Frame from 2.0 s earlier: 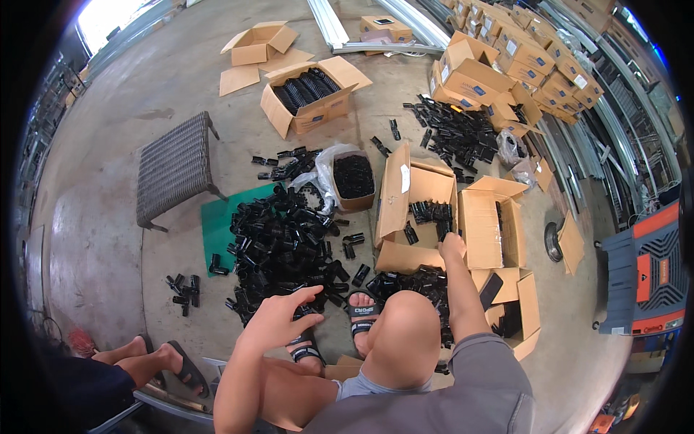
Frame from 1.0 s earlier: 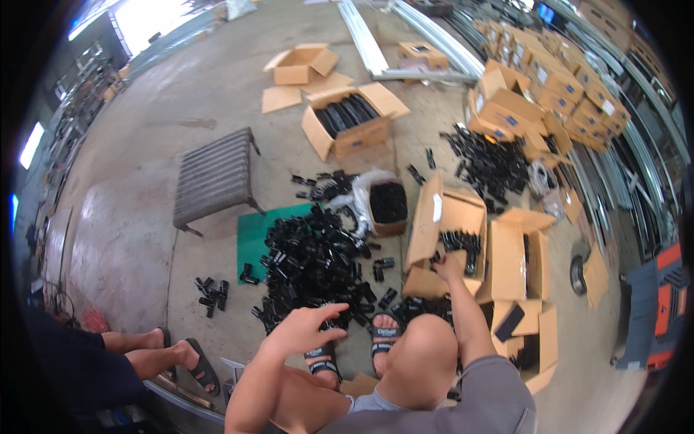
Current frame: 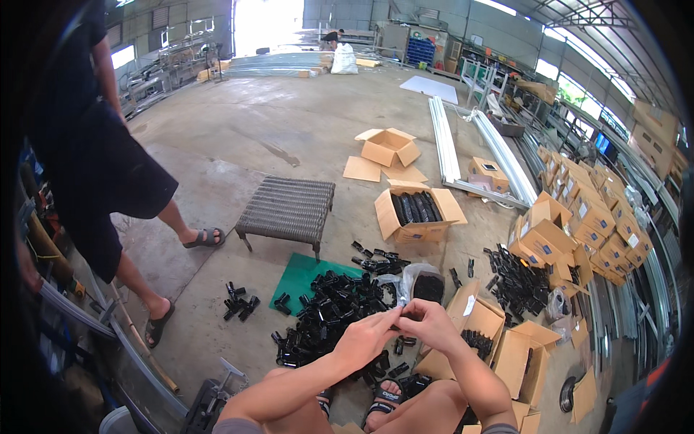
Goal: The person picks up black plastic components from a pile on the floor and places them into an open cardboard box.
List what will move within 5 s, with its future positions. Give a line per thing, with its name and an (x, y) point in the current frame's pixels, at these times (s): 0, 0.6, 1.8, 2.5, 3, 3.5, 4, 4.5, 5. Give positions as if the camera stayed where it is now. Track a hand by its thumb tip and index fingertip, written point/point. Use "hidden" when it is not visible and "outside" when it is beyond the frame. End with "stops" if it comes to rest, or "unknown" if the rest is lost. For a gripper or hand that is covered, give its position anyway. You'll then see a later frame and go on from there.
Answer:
black T-shaped pipe connector: (403, 317) (370, 299) (386, 312) (385, 323) (385, 327) (386, 330) (354, 310) (352, 314) (354, 317)
left hand: (395, 332)/(400, 308) (367, 300)/(367, 291) (385, 326)/(381, 301) (390, 341)/(384, 307) (392, 346)/(391, 308) (392, 349)/(392, 313) (364, 316)/(356, 296) (354, 326)/(358, 301) (355, 330)/(357, 304)
right hand: (400, 319)/(401, 318) (385, 311)/(382, 295) (391, 314)/(391, 294) (391, 323)/(390, 305) (393, 320)/(392, 305) (391, 321)/(390, 309) (437, 276)/(434, 279) (421, 305)/(419, 303) (419, 301)/(420, 299)

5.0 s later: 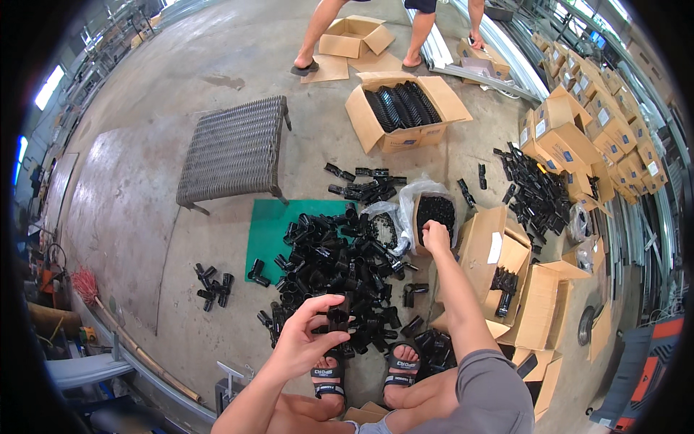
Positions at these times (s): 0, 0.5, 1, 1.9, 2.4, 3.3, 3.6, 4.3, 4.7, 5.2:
black T-shaped pipe connector: (337, 319) (339, 327) (356, 348) (361, 335) (349, 329) (327, 319) (321, 325) (325, 317) (323, 317) (320, 308)
left hand: (343, 338)/(338, 299) (345, 340)/(350, 294) (349, 349)/(350, 301) (356, 337)/(351, 298) (351, 337)/(335, 317) (336, 335)/(317, 321) (334, 334)/(316, 320) (332, 331)/(315, 315) (335, 331)/(316, 314) (328, 315)/(310, 303)
right hand: (425, 229)/(424, 226) (396, 297)/(397, 289) (356, 347)/(354, 342) (358, 341)/(360, 337) (375, 321)/(373, 316) (400, 239)/(400, 240) (390, 240)/(390, 241) (392, 241)/(393, 242) (402, 237)/(403, 234) (382, 270)/(376, 261)

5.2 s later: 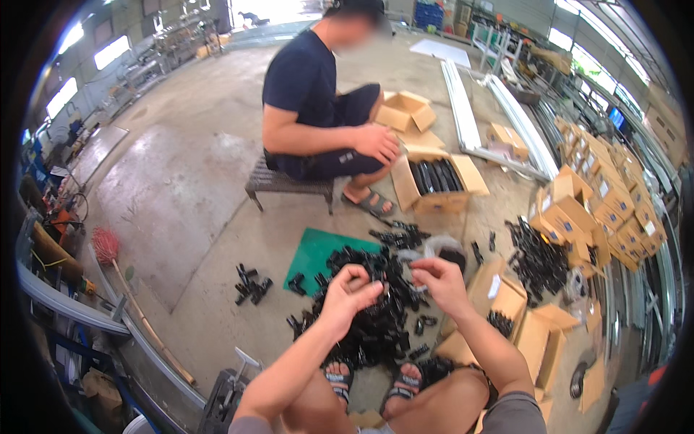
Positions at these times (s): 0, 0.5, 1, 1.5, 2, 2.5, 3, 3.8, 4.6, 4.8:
black T-shaped pipe connector: (373, 283) (394, 292) (398, 301) (394, 298) (401, 299) (406, 304) (406, 296) (402, 299) hidden hidden
small metal nut: (411, 266) (405, 300) (409, 305) (404, 309) (410, 309) (417, 314) (417, 304) (410, 306) hidden hidden
left hand: (378, 288)/(366, 279) (397, 314)/(378, 298) (399, 325)/(381, 305) (396, 325)/(378, 306) (403, 328)/(383, 307) (407, 329)/(387, 311) (405, 326)/(387, 309) (402, 322)/(387, 304) (401, 359)/(408, 331) (396, 357)/(405, 334)
right hand: (415, 271)/(411, 265) (407, 304)/(409, 293) (411, 305)/(409, 301) (409, 314)/(412, 308) (408, 317)/(412, 311) (416, 314)/(421, 312) (415, 312)/(420, 307) (413, 311)/(418, 303) (459, 374)/(464, 370) (487, 351)/(488, 354)

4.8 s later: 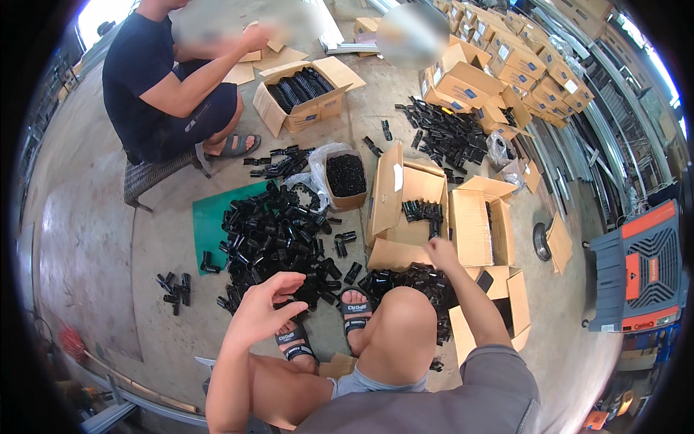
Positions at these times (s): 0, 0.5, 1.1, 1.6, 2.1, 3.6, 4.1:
black T-shaped pipe connector: (435, 228) (411, 233) (364, 244) (268, 276) (249, 258) (268, 268) (269, 271)
left hand: (302, 307)/(300, 277) (303, 292)/(300, 267) (317, 258)/(328, 255) (281, 256)/(292, 244) (263, 252)/(257, 216) (300, 281)/(271, 231) (299, 280)/(281, 248)
right hand: (421, 247)/(425, 249) (431, 228)/(432, 229) (367, 246)/(358, 229) (305, 264)/(278, 262) (285, 244)/(277, 214) (288, 258)/(278, 230) (287, 261)/(276, 239)

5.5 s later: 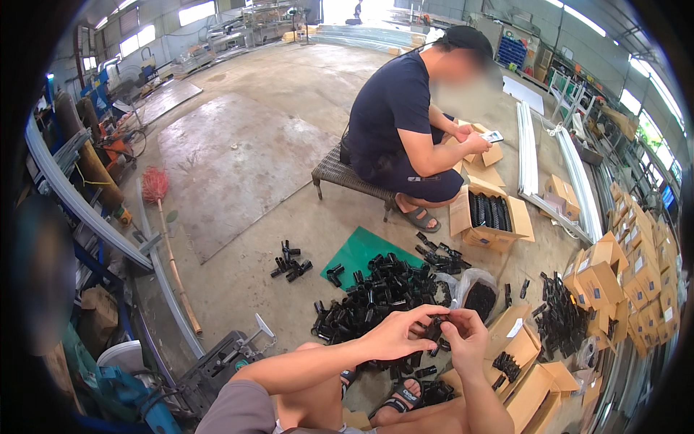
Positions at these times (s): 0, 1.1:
black T-shaped pipe connector: (436, 329) (404, 306)
left hand: (434, 347)/(447, 307) (397, 322)/(411, 294)
right hand: (443, 324)/(450, 313) (480, 316)/(481, 317)

